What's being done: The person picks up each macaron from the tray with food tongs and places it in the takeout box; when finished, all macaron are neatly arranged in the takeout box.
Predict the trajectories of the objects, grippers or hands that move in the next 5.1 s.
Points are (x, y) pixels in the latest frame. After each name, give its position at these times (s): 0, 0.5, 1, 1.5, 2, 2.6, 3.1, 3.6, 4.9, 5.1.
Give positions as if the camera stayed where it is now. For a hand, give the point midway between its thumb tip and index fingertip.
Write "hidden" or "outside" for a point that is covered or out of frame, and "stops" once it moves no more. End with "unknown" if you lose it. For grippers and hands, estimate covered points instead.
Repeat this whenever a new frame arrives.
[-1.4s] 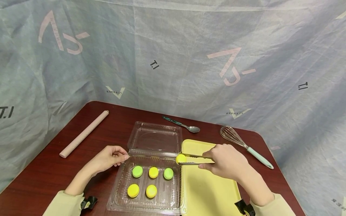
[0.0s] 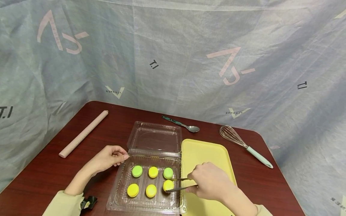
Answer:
metal food tongs: (187, 184) (186, 186) (184, 188) (184, 188) (186, 187) (189, 182) (201, 173) (216, 159) (246, 163) (248, 166)
right hand: (193, 190) (191, 193) (190, 194) (190, 195) (189, 195) (191, 186) (202, 175) (218, 164) (246, 166) (247, 170)

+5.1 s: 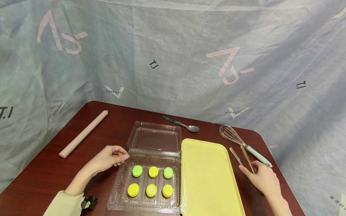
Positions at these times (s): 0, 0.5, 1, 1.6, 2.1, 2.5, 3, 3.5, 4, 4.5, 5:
metal food tongs: (247, 164) (247, 169) (247, 172) (247, 174) (255, 181) stops
right hand: (247, 169) (247, 172) (245, 175) (246, 173) (246, 168) (236, 158) (216, 144) (197, 132) (186, 131) (183, 132) (184, 129)

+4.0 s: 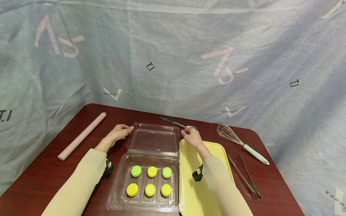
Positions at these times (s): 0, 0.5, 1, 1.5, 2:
left hand: (133, 128) (134, 129) (134, 126) (133, 117) (129, 119)
right hand: (184, 131) (181, 132) (182, 129) (186, 120) (191, 122)

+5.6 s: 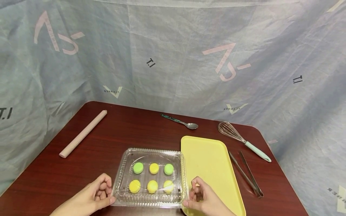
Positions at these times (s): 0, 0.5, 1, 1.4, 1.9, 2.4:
left hand: (114, 194) (116, 204) stops
right hand: (190, 197) (186, 206) stops

